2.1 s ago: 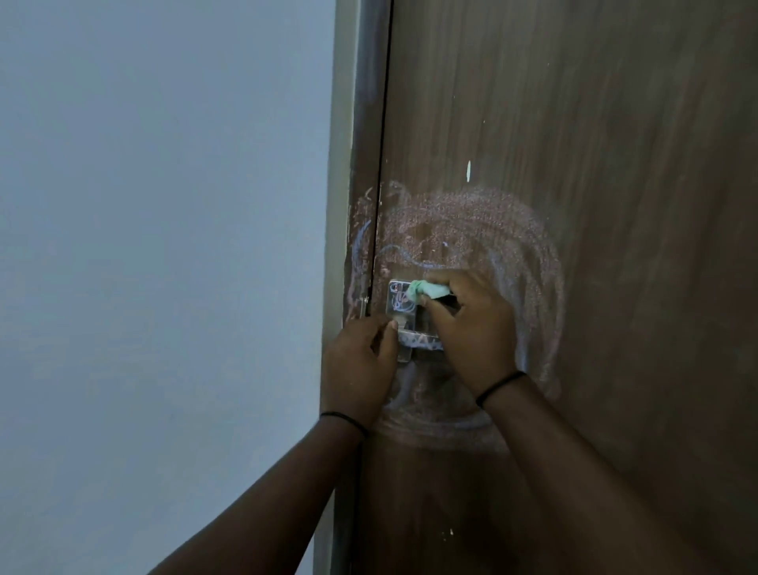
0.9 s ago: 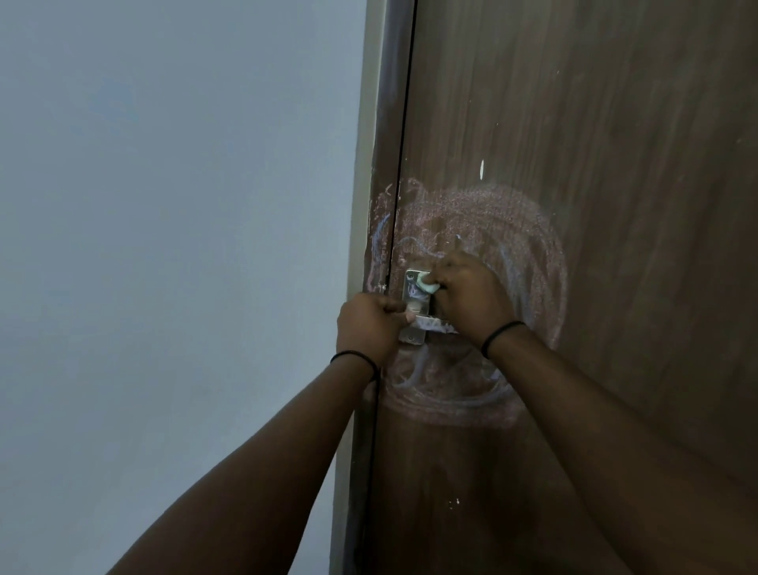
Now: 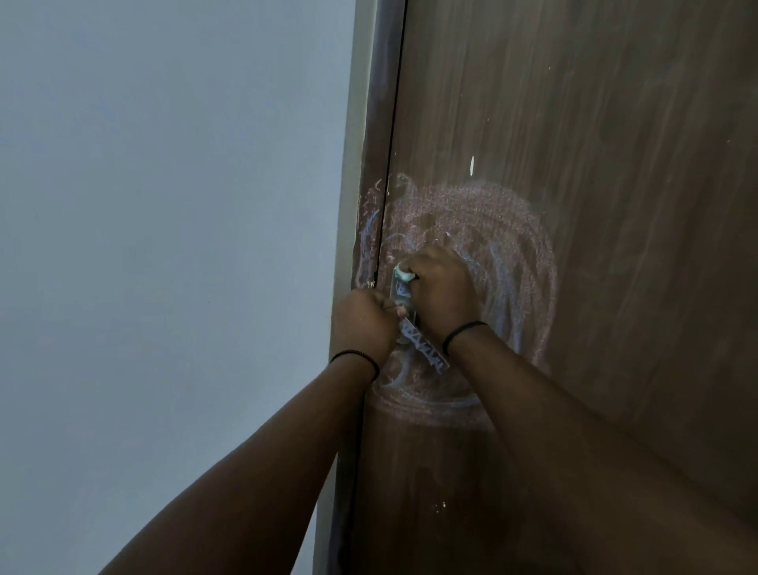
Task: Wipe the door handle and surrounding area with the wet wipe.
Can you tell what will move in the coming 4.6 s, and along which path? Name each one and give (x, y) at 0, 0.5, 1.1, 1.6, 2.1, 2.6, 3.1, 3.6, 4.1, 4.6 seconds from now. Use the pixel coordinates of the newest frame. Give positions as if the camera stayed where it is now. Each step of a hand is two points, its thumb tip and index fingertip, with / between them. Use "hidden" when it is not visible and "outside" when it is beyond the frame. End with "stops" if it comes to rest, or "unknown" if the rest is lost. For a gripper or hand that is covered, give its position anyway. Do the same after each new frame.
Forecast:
light green wet wipe: (404, 274) (405, 270) (407, 280) (403, 270) (406, 273) (420, 279) (404, 269) (392, 288) (415, 260) (397, 260)
metal lever door handle: (423, 345) (424, 341) (421, 323) (419, 320) (421, 321) (420, 321) (423, 322) stops
left hand: (400, 309)/(397, 325) (401, 305)/(397, 321) (396, 307)/(397, 319) (395, 306)/(396, 317) (397, 305)/(399, 318) (397, 306)/(397, 319) (396, 306)/(391, 297) (399, 307)/(388, 305) (398, 307)/(386, 298) (398, 308)/(395, 285)
right hand: (419, 278)/(407, 281) (423, 279)/(407, 279) (418, 283)/(409, 285) (413, 277)/(403, 274) (420, 284)/(409, 279) (434, 280)/(419, 280) (413, 285)/(405, 284) (410, 291)/(400, 293) (429, 261)/(419, 260) (416, 261)/(402, 261)

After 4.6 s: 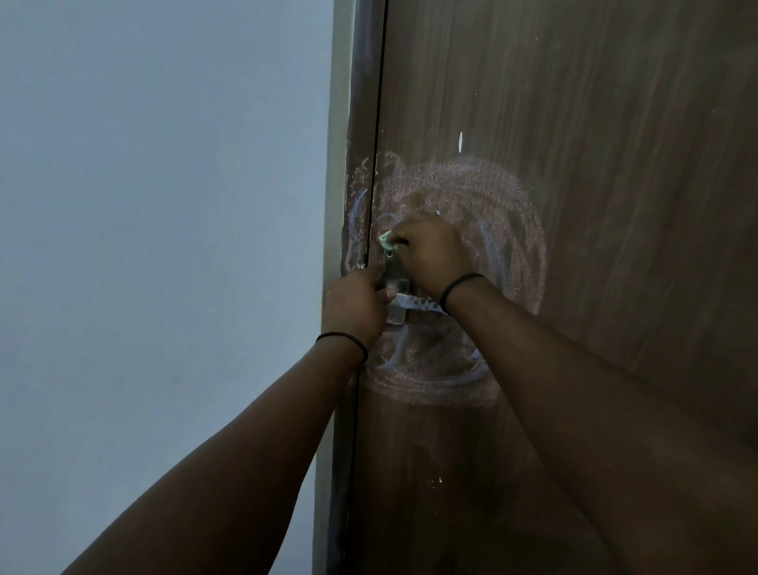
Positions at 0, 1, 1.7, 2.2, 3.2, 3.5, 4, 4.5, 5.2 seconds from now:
light green wet wipe: (387, 241) (416, 254) (417, 263) (380, 239) (409, 248) (407, 272) (388, 236) (378, 251) (376, 254)
left hand: (389, 289)/(386, 267) (392, 274)/(387, 244) (392, 275)/(386, 256) (401, 284)/(391, 262) (394, 280)/(390, 273) (390, 282)/(386, 280) (390, 285)/(387, 279) (393, 284)/(391, 287) (395, 285)/(367, 310)
right hand: (407, 242)/(393, 242) (427, 256)/(414, 257) (425, 262)/(419, 275) (401, 246)/(386, 245) (428, 256)/(410, 246) (420, 279)/(411, 276) (404, 254)/(391, 254) (394, 259)/(383, 260) (392, 259)/(382, 261)

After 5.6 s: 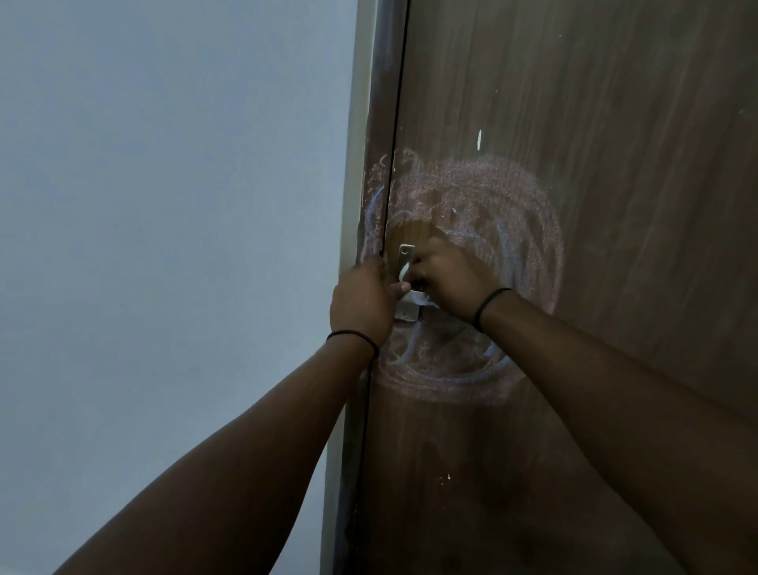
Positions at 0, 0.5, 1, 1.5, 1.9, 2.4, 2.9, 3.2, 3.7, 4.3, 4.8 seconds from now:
light green wet wipe: (405, 272) (423, 261) (424, 274) (427, 268) (448, 273) (435, 327) (408, 328) (408, 320) (408, 324) (404, 280) (402, 278)
left hand: (404, 281)/(389, 276) (400, 282)/(405, 251) (412, 262)/(413, 241) (411, 266)/(412, 241) (412, 262)/(415, 239) (411, 263)/(415, 240) (409, 268)/(414, 241) (409, 267)/(415, 242) (409, 265)/(417, 243) (371, 275)/(377, 313) (371, 326)/(377, 344)
right hand: (421, 282)/(414, 289) (439, 264)/(425, 261) (433, 268)/(430, 278) (442, 260)/(431, 266) (454, 274)/(458, 271) (458, 321)/(459, 312) (420, 315)/(418, 312) (421, 312)/(417, 311) (419, 323)/(414, 321) (419, 284)/(415, 279) (415, 267)/(406, 273)

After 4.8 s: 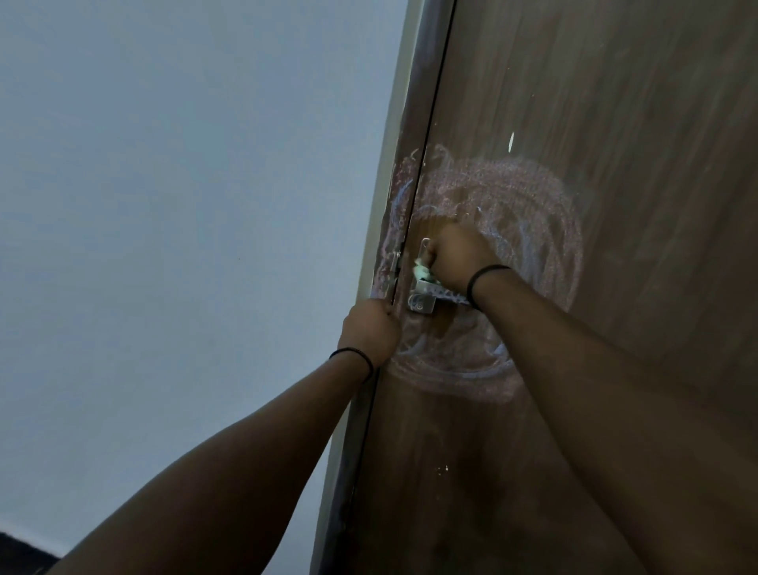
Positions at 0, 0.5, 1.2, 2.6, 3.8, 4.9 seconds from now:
light green wet wipe: (422, 270) (419, 248) (403, 272) (420, 313) (426, 313) (430, 254)
left hand: (388, 314)/(393, 332) (417, 273)/(426, 273) (409, 287)/(411, 274) (423, 312)/(423, 312) (425, 314)/(425, 313) (421, 252)/(421, 256)
right hand: (436, 261)/(426, 266) (430, 271)/(419, 270) (445, 239)/(446, 241) (436, 247)/(440, 247) (438, 246)/(441, 247) (452, 246)/(437, 228)

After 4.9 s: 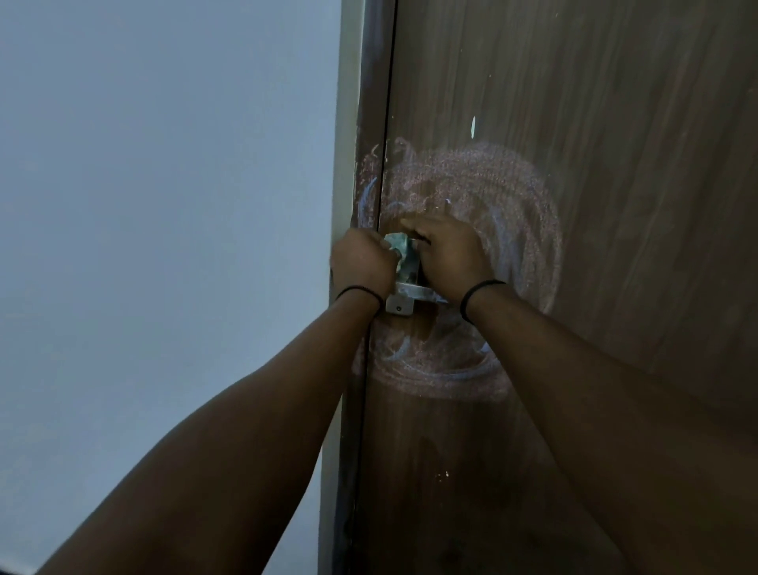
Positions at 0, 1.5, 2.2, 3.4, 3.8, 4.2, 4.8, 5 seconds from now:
light green wet wipe: (402, 254) (406, 234) (409, 238) (387, 264) (410, 260) (408, 273) (454, 289) (406, 280)
left hand: (393, 252)/(392, 256) (388, 263)/(392, 256) (383, 261)/(393, 257) (370, 276)/(384, 281) (367, 276)/(377, 268) (373, 283)/(385, 281) (382, 285)/(393, 287) (380, 278)/(394, 290)
right hand: (423, 242)/(406, 226) (419, 241)/(403, 235) (428, 235)/(423, 231) (390, 246)/(380, 247) (427, 255)/(420, 249) (436, 270)/(419, 266) (480, 284)/(462, 286) (426, 280)/(409, 278)

